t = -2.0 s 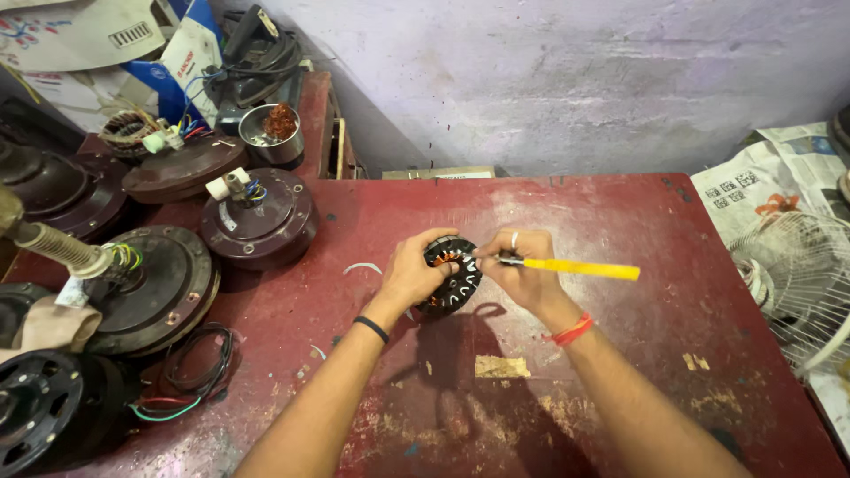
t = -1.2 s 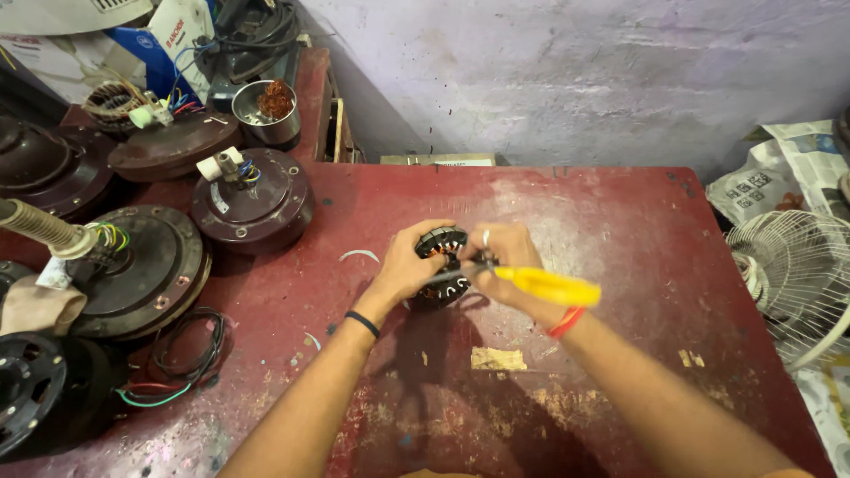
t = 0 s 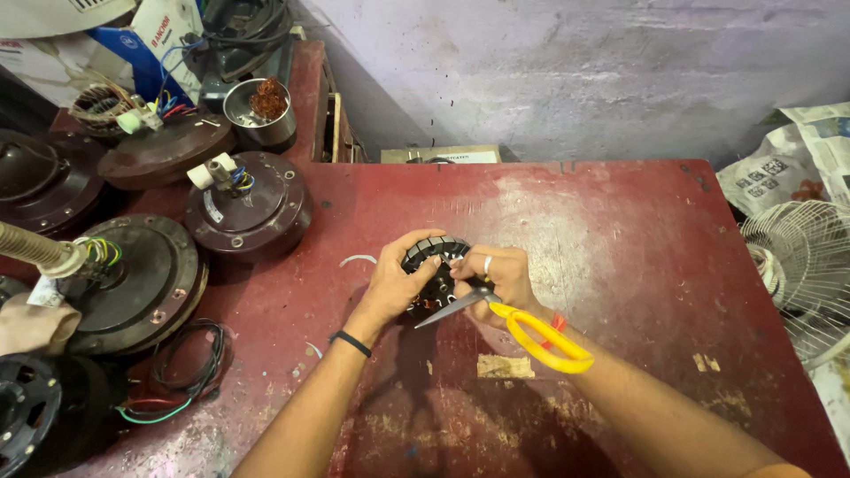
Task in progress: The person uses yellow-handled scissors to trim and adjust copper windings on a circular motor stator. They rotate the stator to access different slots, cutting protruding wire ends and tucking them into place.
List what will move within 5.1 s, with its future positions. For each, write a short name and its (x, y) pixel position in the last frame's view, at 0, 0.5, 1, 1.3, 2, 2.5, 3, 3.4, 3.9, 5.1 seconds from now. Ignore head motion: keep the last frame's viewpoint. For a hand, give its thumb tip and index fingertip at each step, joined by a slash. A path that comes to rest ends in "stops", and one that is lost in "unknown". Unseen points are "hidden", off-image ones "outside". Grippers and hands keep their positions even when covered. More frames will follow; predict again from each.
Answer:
yellow-handled scissors: (487, 297) (486, 292) (518, 257) (548, 259) (505, 273) (495, 277) (520, 214) (502, 197) (520, 265) (503, 279)
circular motor stator with copper windings: (436, 274) (438, 271) (457, 273) (461, 269) (457, 265) (455, 265) (456, 272) (453, 268) stops
left hand: (439, 261)/(443, 239) (442, 257)/(442, 233) (465, 260)/(458, 229) (465, 259)/(460, 227) (453, 258)/(460, 227) (457, 256)/(458, 226) (460, 267)/(455, 236) (460, 265)/(456, 234) (453, 265)/(451, 236) (455, 253)/(453, 242)
right hand: (462, 278)/(462, 275) (462, 273)/(460, 266) (482, 248)/(487, 255) (508, 254)/(504, 255) (474, 255)/(484, 259) (472, 258)/(475, 259) (495, 226)/(489, 233) (481, 219)/(488, 225) (483, 254)/(494, 261) (479, 266)/(485, 265)

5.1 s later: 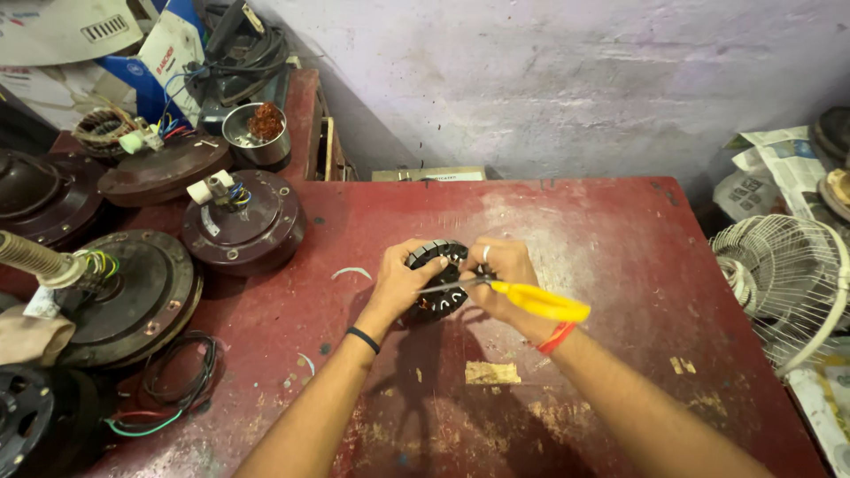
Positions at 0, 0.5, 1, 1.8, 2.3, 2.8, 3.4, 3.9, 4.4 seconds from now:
yellow-handled scissors: (489, 283) (536, 269) (496, 231) (470, 313) (459, 197) (506, 241) (485, 304) (474, 293) (470, 290)
right hand: (465, 271)/(471, 270) (498, 262)/(491, 257) (464, 238)/(476, 245) (446, 297)/(458, 291) (447, 221)/(452, 213) (479, 240)/(481, 260) (463, 284)/(463, 277) (451, 276)/(459, 272) (453, 277)/(454, 271)

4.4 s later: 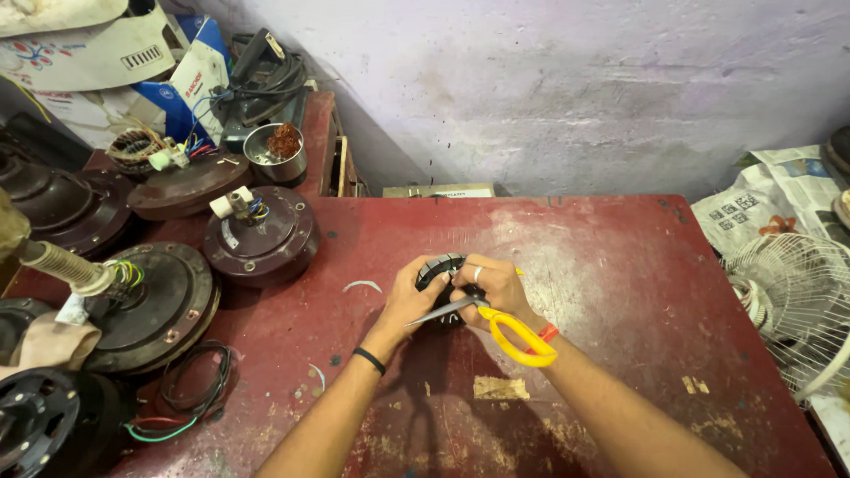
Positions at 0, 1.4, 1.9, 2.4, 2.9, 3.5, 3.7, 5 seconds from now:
yellow-handled scissors: (475, 304) (518, 259) (515, 274) (508, 286) (508, 249) (490, 255) (492, 291) (505, 321)
left hand: (447, 276)/(446, 268) (458, 264)/(450, 260) (455, 266)/(447, 255) (452, 271)/(443, 264) (451, 275)/(443, 266) (453, 273)/(446, 263) (452, 271)/(445, 260) (442, 273)/(445, 250)
right hand: (458, 291)/(460, 285) (487, 258)/(487, 264) (480, 268)/(489, 276) (473, 273)/(481, 277) (481, 255)/(486, 260) (464, 260)/(484, 262) (471, 278)/(480, 280) (484, 300)/(482, 293)

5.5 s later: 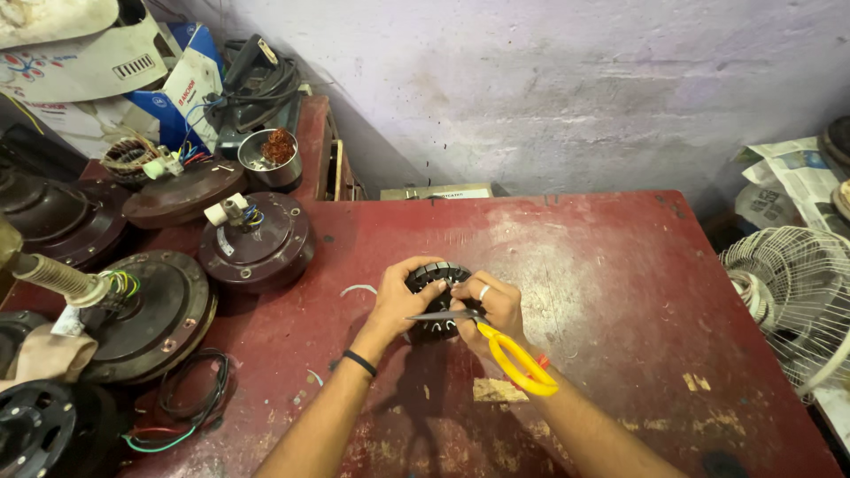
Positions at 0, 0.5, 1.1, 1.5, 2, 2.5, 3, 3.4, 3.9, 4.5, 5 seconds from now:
yellow-handled scissors: (475, 319) (468, 315) (499, 300) (565, 303) (513, 281) (515, 274) (486, 236) (473, 244) (516, 273) (564, 280) (531, 289)
circular motor stator with copper windings: (437, 299) (435, 299) (447, 298) (455, 298) (455, 292) (454, 291) (455, 296) (454, 298) (455, 295) (448, 296) (432, 283)
left hand: (443, 284)/(441, 266) (441, 287)/(439, 267) (453, 288)/(443, 263) (461, 281)/(449, 261) (459, 277)/(452, 258) (457, 280)/(451, 263) (460, 292)/(455, 271) (459, 291)/(452, 274) (459, 290)/(453, 275) (442, 288)/(448, 280) (419, 219)/(423, 219)
right hand: (459, 300)/(458, 294) (454, 298)/(456, 296) (479, 289)/(476, 289) (527, 294)/(523, 294) (486, 274)/(486, 273) (483, 270)/(484, 278) (466, 251)/(470, 257) (457, 256)/(464, 259) (486, 270)/(482, 279) (536, 279)/(537, 283) (510, 290)/(522, 286)

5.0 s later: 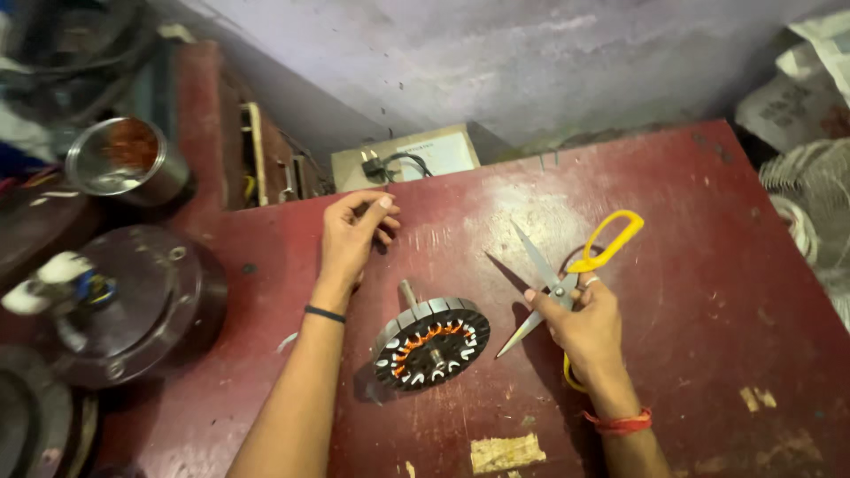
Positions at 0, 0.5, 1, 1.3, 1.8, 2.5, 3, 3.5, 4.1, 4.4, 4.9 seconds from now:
yellow-handled scissors: (562, 289) (555, 258) (588, 351) (569, 389) (542, 390) (517, 359) (489, 376) (509, 366) (566, 321) (618, 328) (603, 329)
circular motor stator with copper windings: (432, 345) (432, 345) (432, 345) (435, 299) (435, 315) (427, 318) (423, 317) (432, 315) (448, 305) (452, 303) (455, 304)
left hand: (387, 200)/(392, 199) (400, 218)/(410, 214) (425, 224)/(440, 224) (427, 226)/(449, 234) (463, 245)/(465, 266) (461, 238)/(467, 271) (467, 236)/(467, 270) (471, 235)/(454, 276) (470, 234)/(456, 272) stops
right hand: (531, 293)/(548, 286) (529, 263)/(550, 261) (562, 307)/(585, 317) (547, 329)/(572, 340) (512, 332)/(521, 338) (480, 310)/(498, 338) (461, 328)/(473, 346) (484, 309)/(501, 341) (532, 275)/(547, 313) (578, 281)/(577, 318) (564, 277)/(573, 318)

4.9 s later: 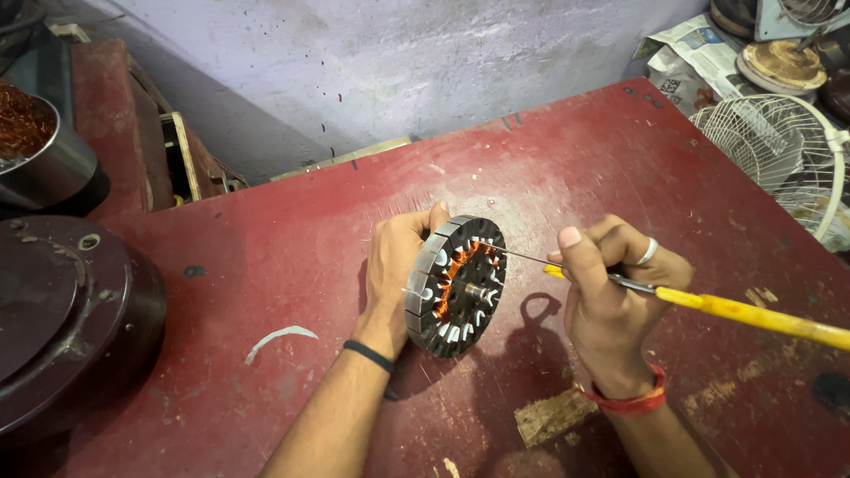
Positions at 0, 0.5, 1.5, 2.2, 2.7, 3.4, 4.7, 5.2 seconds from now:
yellow-handled scissors: (636, 287) (619, 309) (646, 270) (647, 307) (607, 326) (582, 342) (555, 247) (544, 251)
circular motor stator with copper windings: (457, 287) (454, 286) (453, 288) (441, 297) (434, 299) (435, 298) (448, 295) (435, 313)
left hand: (446, 203)/(439, 255) (441, 206)/(437, 254) (459, 214)/(440, 250) (458, 238)/(451, 252) (471, 239)/(457, 255) (466, 232)/(448, 260) (357, 221)/(390, 232) (417, 338)/(395, 290)
right hand: (573, 233)/(593, 281) (564, 253)/(592, 297) (584, 238)/(610, 274) (586, 252)/(605, 296) (555, 264)/(581, 308) (533, 279)/(556, 322) (523, 201)/(534, 206) (505, 204)/(522, 214)

